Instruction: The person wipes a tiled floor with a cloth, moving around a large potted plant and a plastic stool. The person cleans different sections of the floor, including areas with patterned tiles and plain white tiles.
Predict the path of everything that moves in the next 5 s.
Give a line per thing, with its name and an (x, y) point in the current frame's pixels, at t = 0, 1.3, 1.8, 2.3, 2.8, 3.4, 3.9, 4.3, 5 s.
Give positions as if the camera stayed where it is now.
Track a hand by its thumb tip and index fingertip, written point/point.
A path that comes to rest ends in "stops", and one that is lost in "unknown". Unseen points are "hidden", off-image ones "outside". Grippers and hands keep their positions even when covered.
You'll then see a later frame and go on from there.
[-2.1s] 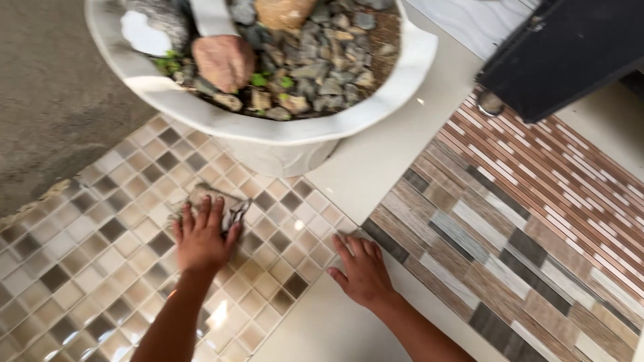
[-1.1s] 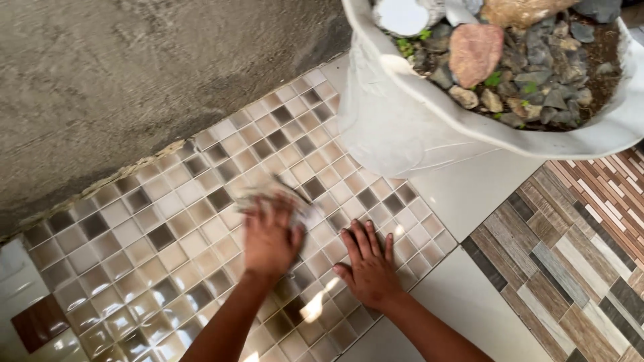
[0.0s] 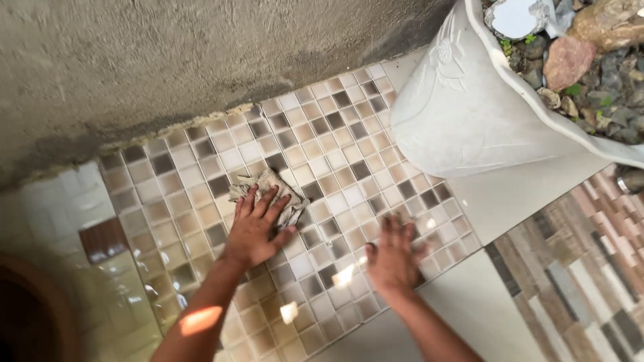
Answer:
crumpled beige cleaning rag: (264, 193) (218, 291) (195, 350) (219, 349) (199, 355) outside outside outside outside
left hand: (291, 231)/(285, 195) outside outside outside outside outside outside outside outside
right hand: (362, 246)/(379, 217) (193, 338)/(196, 297) outside/(170, 342) outside/(205, 333) outside/(180, 354) outside/(162, 359) outside outside outside

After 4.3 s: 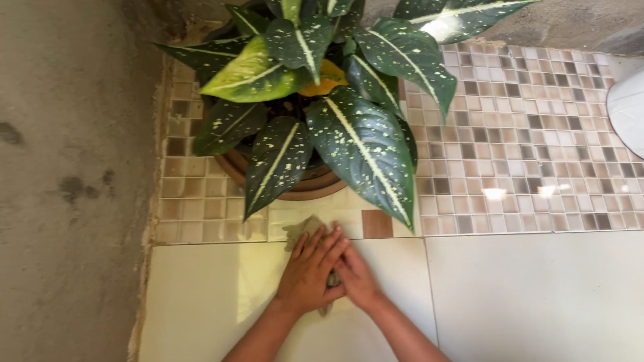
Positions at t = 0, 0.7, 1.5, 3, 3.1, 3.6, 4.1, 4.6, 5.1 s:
crumpled beige cleaning rag: (314, 249) (258, 232) (259, 221) (260, 252) (256, 246) (239, 263) (225, 269) (193, 218) (272, 237)
left hand: (345, 282)/(344, 241) (287, 244)/(269, 217) (290, 246)/(280, 216) (245, 299)/(206, 257) (240, 293)/(204, 257) (236, 287)/(205, 257) (222, 301)/(183, 269) (204, 315)/(164, 277) (229, 318)/(201, 276)
right hand: (340, 259)/(343, 227) (307, 281)/(323, 243) (342, 289)/(335, 252) (260, 302)/(249, 257) (253, 296)/(240, 251) (241, 297)/(217, 266) (224, 300)/(201, 271) (187, 251)/(175, 217) (258, 276)/(255, 243)

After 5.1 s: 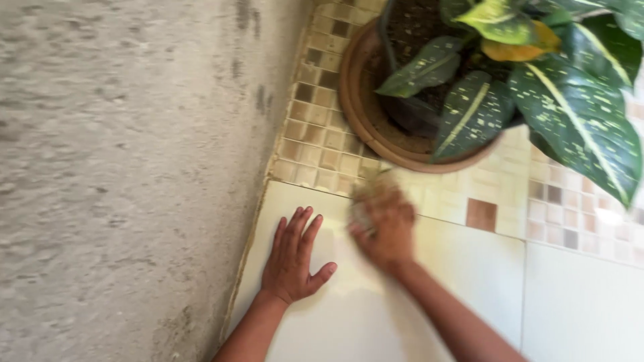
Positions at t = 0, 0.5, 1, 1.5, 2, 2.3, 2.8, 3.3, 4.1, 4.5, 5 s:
crumpled beige cleaning rag: (376, 201) (477, 225) (467, 233) (446, 232) (398, 225) (394, 224) (417, 229) (426, 245) (420, 252) (444, 271) (444, 271)
gray ribbed cloth: hidden hidden hidden hidden (365, 253) (365, 253) (369, 255) (364, 254) (363, 231) (356, 237) (355, 235)
left hand: (334, 263)/(318, 216) (337, 261)/(328, 220) (334, 256)/(320, 213) (328, 250)/(317, 213) (329, 253)/(328, 229) (336, 256)/(333, 236) (344, 245)/(332, 226) (352, 244)/(351, 238) (361, 232)/(349, 223) (365, 218)/(388, 197) (339, 277)/(348, 266)
right hand: (354, 235)/(358, 202) (441, 235)/(455, 214) (436, 256)/(447, 228) (427, 251)/(429, 217) (408, 260)/(413, 226) (388, 259)/(400, 230) (435, 225)/(438, 215) (435, 273)/(421, 229) (412, 251)/(424, 217) (387, 232)/(384, 184) (392, 265)/(386, 257)

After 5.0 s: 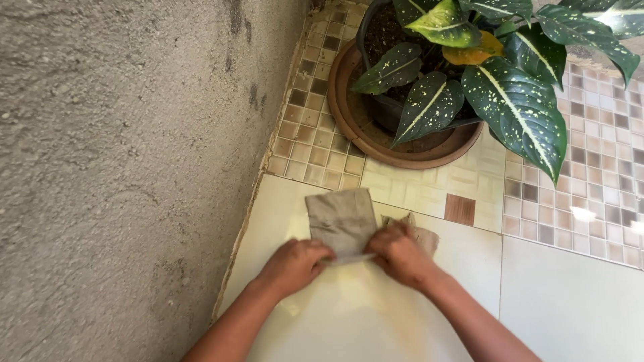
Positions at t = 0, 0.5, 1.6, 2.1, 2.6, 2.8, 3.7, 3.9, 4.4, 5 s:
crumpled beige cleaning rag: (415, 237) (405, 242) (386, 241) (346, 237) (341, 229) (355, 168) (324, 136) (326, 130) (326, 122) (331, 133)
left hand: (325, 260)/(333, 250) (320, 247)/(308, 213) (321, 239)/(315, 199) (315, 223)/(308, 188) (312, 221)/(309, 189) (321, 231)/(308, 189) (324, 160)/(317, 128) (352, 160)/(332, 131) (341, 150)/(324, 121) (357, 166)/(334, 135)
right hand: (375, 252)/(369, 244) (381, 262)/(389, 222) (364, 270)/(367, 235) (338, 260)/(324, 241) (322, 255)/(312, 228) (333, 199)/(331, 175) (377, 221)/(391, 201) stops

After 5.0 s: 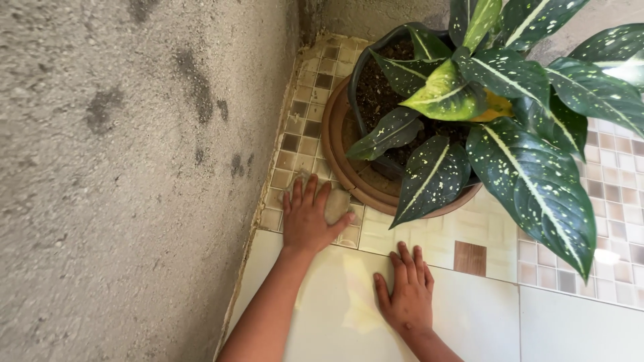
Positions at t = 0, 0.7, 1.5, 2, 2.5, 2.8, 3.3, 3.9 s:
crumpled beige cleaning rag: (322, 201) (345, 252) (319, 267) (307, 223) (306, 217) (307, 214) (342, 270) (355, 272)
left hand: (355, 219)/(329, 183) (373, 284)/(363, 244) (340, 285)/(315, 246) (330, 234)/(294, 201) (327, 232)/(290, 200) (324, 228)/(293, 195) (356, 292)/(347, 251) (374, 302)/(365, 256)

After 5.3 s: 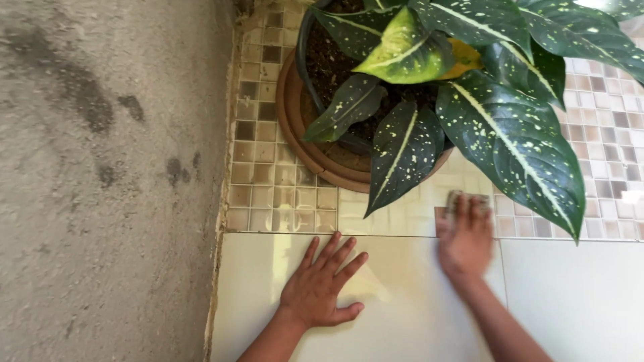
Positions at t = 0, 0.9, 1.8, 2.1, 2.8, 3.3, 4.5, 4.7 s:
crumpled beige cleaning rag: (466, 213) (442, 244) (482, 218) (378, 247) (364, 231) (380, 219) (514, 251) (487, 244)
left hand: (360, 307)/(364, 255) (348, 299)/(358, 258) (346, 294)/(356, 259) (347, 294)/(353, 257) (350, 280)/(344, 231) (347, 274)/(340, 230) (342, 264)/(336, 236) (342, 264)/(333, 242)
right hand: (435, 223)/(452, 195) (412, 278)/(428, 237) (442, 237)/(463, 203) (364, 283)/(373, 238) (355, 262)/(353, 229) (373, 239)/(373, 208) (490, 262)/(497, 238) (464, 256)/(471, 237)

